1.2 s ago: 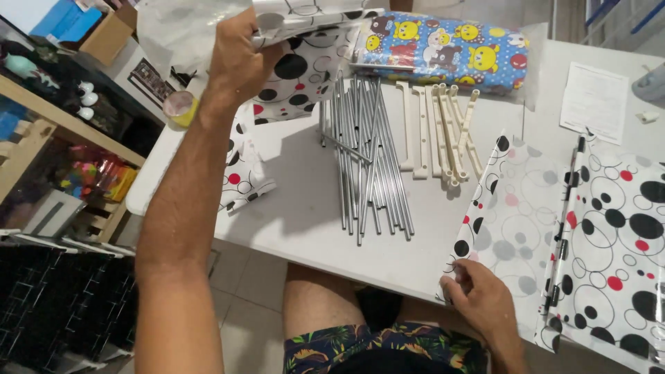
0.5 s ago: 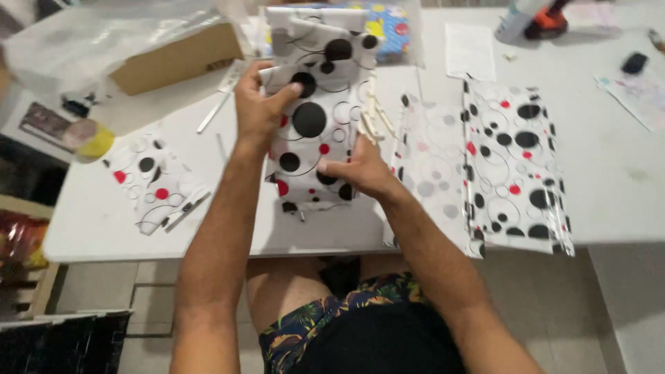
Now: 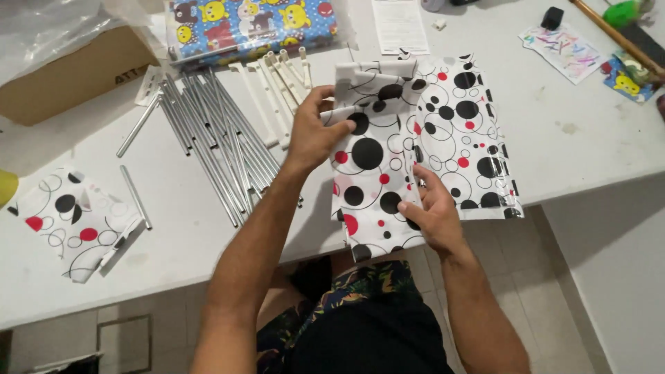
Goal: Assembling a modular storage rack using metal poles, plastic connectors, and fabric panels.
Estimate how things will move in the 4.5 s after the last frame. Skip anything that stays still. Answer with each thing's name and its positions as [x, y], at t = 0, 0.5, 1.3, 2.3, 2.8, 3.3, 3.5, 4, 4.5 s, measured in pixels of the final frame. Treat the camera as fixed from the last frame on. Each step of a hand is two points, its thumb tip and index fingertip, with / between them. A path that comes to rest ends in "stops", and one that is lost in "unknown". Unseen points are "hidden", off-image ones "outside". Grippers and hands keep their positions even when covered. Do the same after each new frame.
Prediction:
folded white fabric panel with black and red circles: [374, 161] [378, 167] [327, 185] [400, 156] [394, 152] stops
circle-patterned fabric panel with pale backing: [369, 150] [369, 150] [352, 92] [388, 89] stops
small circle-patterned fabric panel: [75, 223] [75, 223] [75, 223] [75, 223] [72, 199] [50, 196] [191, 212] [403, 173] [408, 162]
left hand: [354, 129]/[345, 91] [356, 168]/[334, 160] [299, 168]/[300, 129] [351, 181]/[341, 150] [137, 229]/[114, 222] [25, 234]/[38, 213] [209, 248]/[212, 238] [340, 215]/[335, 194] [407, 182]/[380, 151]
right hand: [401, 208]/[408, 166] [403, 201]/[412, 169] [483, 175]/[516, 155] [465, 180]/[468, 167] unknown

